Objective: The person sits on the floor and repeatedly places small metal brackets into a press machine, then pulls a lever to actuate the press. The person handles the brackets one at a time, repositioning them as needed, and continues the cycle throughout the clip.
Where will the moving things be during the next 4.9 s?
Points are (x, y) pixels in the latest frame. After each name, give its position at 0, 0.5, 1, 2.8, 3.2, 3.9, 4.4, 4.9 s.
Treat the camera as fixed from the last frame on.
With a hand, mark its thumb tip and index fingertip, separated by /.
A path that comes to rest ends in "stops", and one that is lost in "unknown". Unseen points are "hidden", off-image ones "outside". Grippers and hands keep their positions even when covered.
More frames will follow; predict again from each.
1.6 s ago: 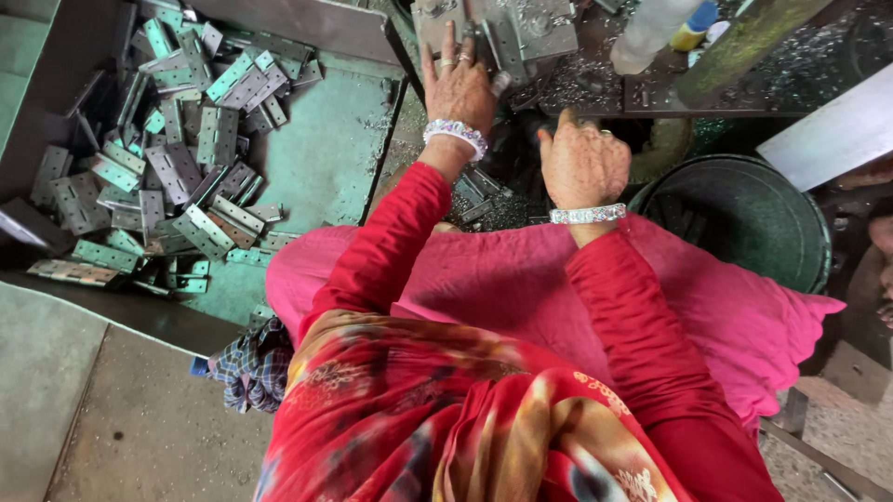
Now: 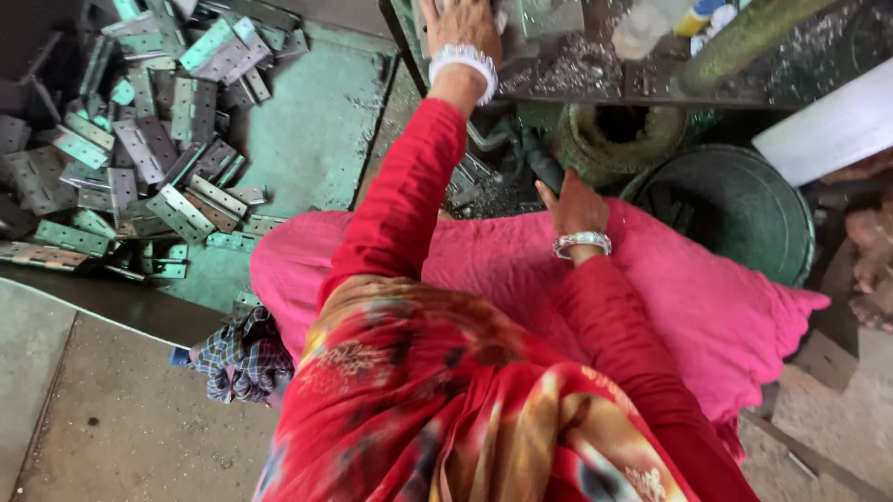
press lever with dark grip: (546, 167) (544, 165) (560, 101) (572, 114) (545, 109) (542, 109) (552, 109) (546, 163)
metal hinge with holes: hidden hidden hidden hidden hidden (289, 128) outside outside
right hand: (534, 182)/(567, 175) (539, 185)/(571, 181) (583, 101)/(604, 88) (585, 107)/(606, 102) (550, 120)/(579, 112) (544, 124)/(572, 112) (550, 126)/(580, 111) (542, 182)/(572, 167)

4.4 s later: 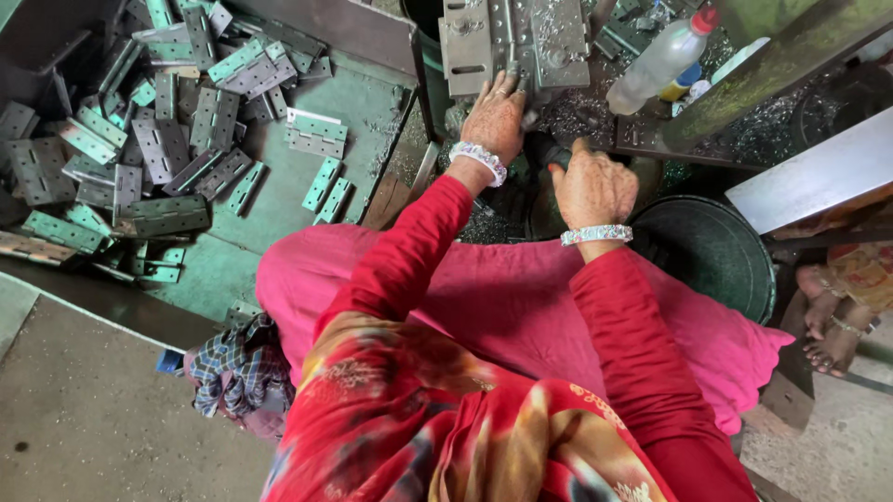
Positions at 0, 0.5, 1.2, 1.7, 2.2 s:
press lever with dark grip: (555, 153) (543, 202) (545, 197) (547, 191) (549, 184)
metal hinge with holes: (511, 39) (504, 54) (505, 56) (502, 58) (505, 47)
left hand: (520, 112)/(517, 89) (526, 83)/(503, 67) (507, 80)/(498, 66) (501, 63)/(497, 49) (510, 57)/(501, 26)
right hand: (553, 168)/(580, 158) (538, 219)/(566, 209) (539, 216)/(568, 212) (544, 213)/(571, 210) (542, 200)/(573, 182)

